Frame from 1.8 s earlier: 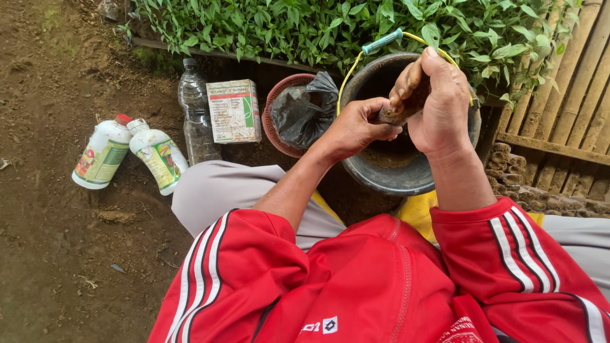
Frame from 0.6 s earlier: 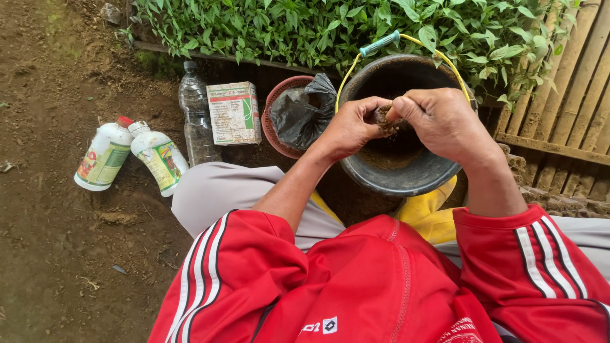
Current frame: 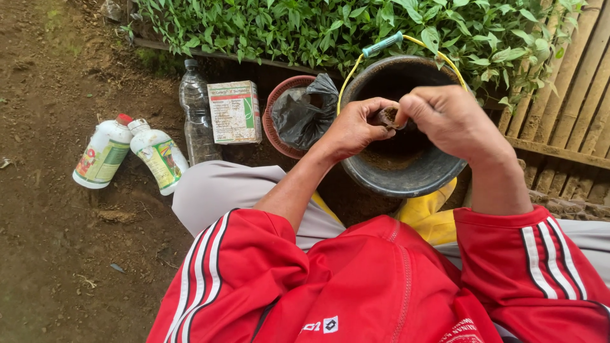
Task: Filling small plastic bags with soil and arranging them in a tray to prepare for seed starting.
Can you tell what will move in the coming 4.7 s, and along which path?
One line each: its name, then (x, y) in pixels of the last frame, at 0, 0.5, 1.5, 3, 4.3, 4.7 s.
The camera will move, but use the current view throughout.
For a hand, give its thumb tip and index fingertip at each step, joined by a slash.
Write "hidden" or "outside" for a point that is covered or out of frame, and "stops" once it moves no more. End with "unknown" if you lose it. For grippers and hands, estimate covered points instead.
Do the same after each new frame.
left hand: (388, 135)/(401, 114) (391, 137)/(401, 115) (401, 136)/(406, 108) (398, 129)/(398, 102) (378, 139)/(394, 92) (375, 142)/(390, 93)
right hand: (406, 105)/(401, 126) (439, 58)/(428, 90) (425, 87)/(386, 100) (441, 123)/(402, 96) (388, 130)/(393, 107) (383, 133)/(391, 114)

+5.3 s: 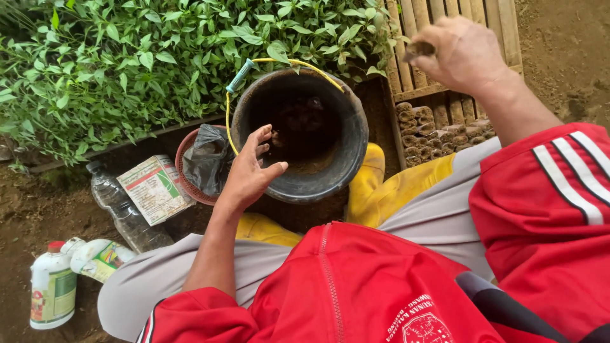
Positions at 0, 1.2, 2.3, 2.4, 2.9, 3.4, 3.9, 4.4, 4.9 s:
small plastic seedling bag: (417, 50) (418, 106) stops
left hand: (282, 168)/(271, 127) (286, 167)/(274, 131) (286, 169)/(277, 137) (286, 169)/(277, 137) (287, 170)/(278, 137) (288, 172)/(279, 139) stops
right hand: (409, 58)/(421, 45) (424, 106)/(423, 99) (417, 114)/(424, 115) (418, 113)/(425, 112) (421, 111)/(423, 101) (413, 118)/(418, 110) (416, 113)/(422, 110) (422, 115)/(423, 110) (411, 119)/(416, 115)

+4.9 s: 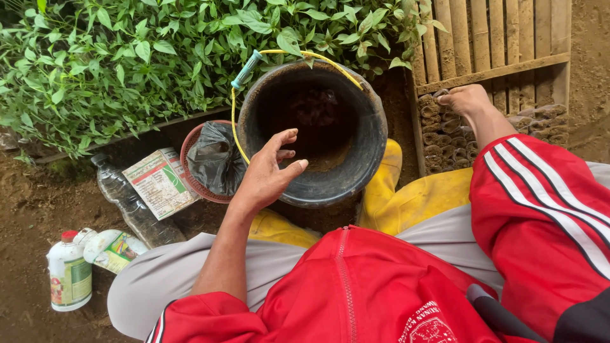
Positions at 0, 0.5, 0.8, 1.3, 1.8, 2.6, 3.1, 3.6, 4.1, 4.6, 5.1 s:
small plastic seedling bag: hidden hidden hidden hidden hidden hidden hidden (310, 112) (300, 121) (303, 120) (298, 121)
left hand: (303, 165)/(295, 131) (304, 165)/(296, 131) (305, 165)/(297, 131) (303, 166)/(297, 133) (304, 166)/(299, 133) (298, 155)/(290, 129) (286, 141)/(282, 126) (290, 141)/(287, 127) (298, 133)/(297, 130) (291, 129)/(294, 121) (296, 132)/(289, 122)
right hand: (437, 105)/(443, 100) (452, 97)/(450, 94) (457, 95)/(447, 96) (454, 100)/(443, 94) (454, 100)/(440, 95) (460, 80)/(457, 79) (330, 126)/(324, 109) (319, 123)/(319, 120) (309, 131)/(310, 128) (306, 124)/(308, 126) (304, 130)/(307, 129)

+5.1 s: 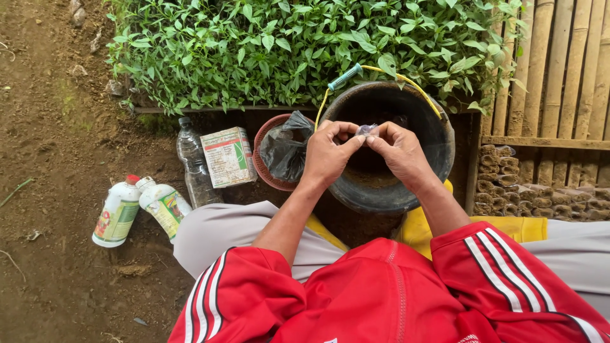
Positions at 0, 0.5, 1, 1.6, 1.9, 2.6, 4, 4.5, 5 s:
left hand: (363, 140)/(359, 130) (355, 135)/(355, 133) (360, 135)/(361, 134) (360, 134)/(361, 131) (363, 133)/(364, 132) (359, 149)/(369, 132) (353, 151)/(363, 136) (349, 151)/(361, 135) (350, 155)/(362, 135)
right hand: (369, 141)/(370, 141) (370, 138)/(372, 140) (362, 138)/(362, 141) (373, 138)/(371, 136) (373, 137)/(368, 133) (375, 136)/(370, 137) (358, 165)/(362, 169) (373, 167)/(384, 168) (351, 178)/(364, 179)

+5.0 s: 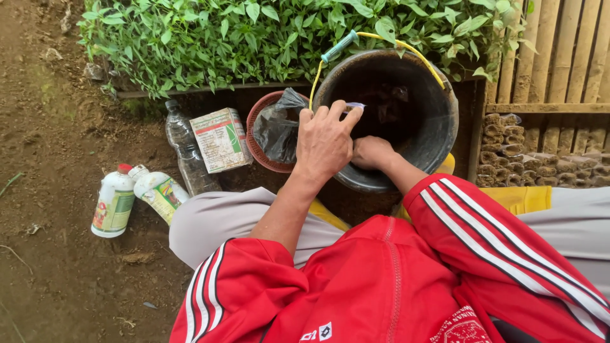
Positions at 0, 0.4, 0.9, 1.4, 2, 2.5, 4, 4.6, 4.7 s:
small plastic seedling bag: (355, 107) (354, 111) (356, 112) (352, 112) (357, 114) (358, 111) (355, 120) stops
left hand: (344, 132)/(356, 110) (344, 127)/(352, 113) (345, 127)/(359, 112) (345, 128)/(354, 121) (348, 130)/(360, 116) (362, 134)/(358, 110) (376, 131)/(375, 111) (372, 129)/(370, 108) (370, 130)/(370, 108)
right hand: (348, 156)/(361, 156) (368, 112)/(367, 118) (389, 51)/(375, 81) (373, 63)/(371, 92) (355, 132)/(343, 106) (350, 127)/(348, 101) (391, 110)/(354, 113) (373, 118)/(366, 114) (360, 136)/(357, 140)

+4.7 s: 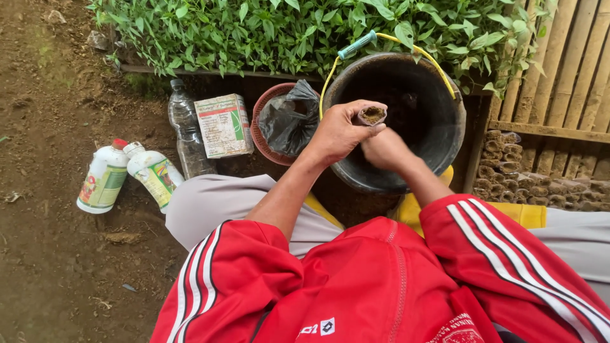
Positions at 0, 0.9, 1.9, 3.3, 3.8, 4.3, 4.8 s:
left hand: (385, 131)/(387, 110) (389, 132)/(387, 112) (391, 138)/(388, 125) (389, 135)/(390, 115) (387, 133)/(388, 114) (387, 135)/(387, 99) (370, 139)/(373, 89)
right hand: (368, 138)/(364, 142) (383, 103)/(379, 115) (412, 57)/(404, 100) (405, 107)/(368, 119) (409, 96)/(369, 110) (395, 119)/(389, 85) (387, 131)/(395, 113)

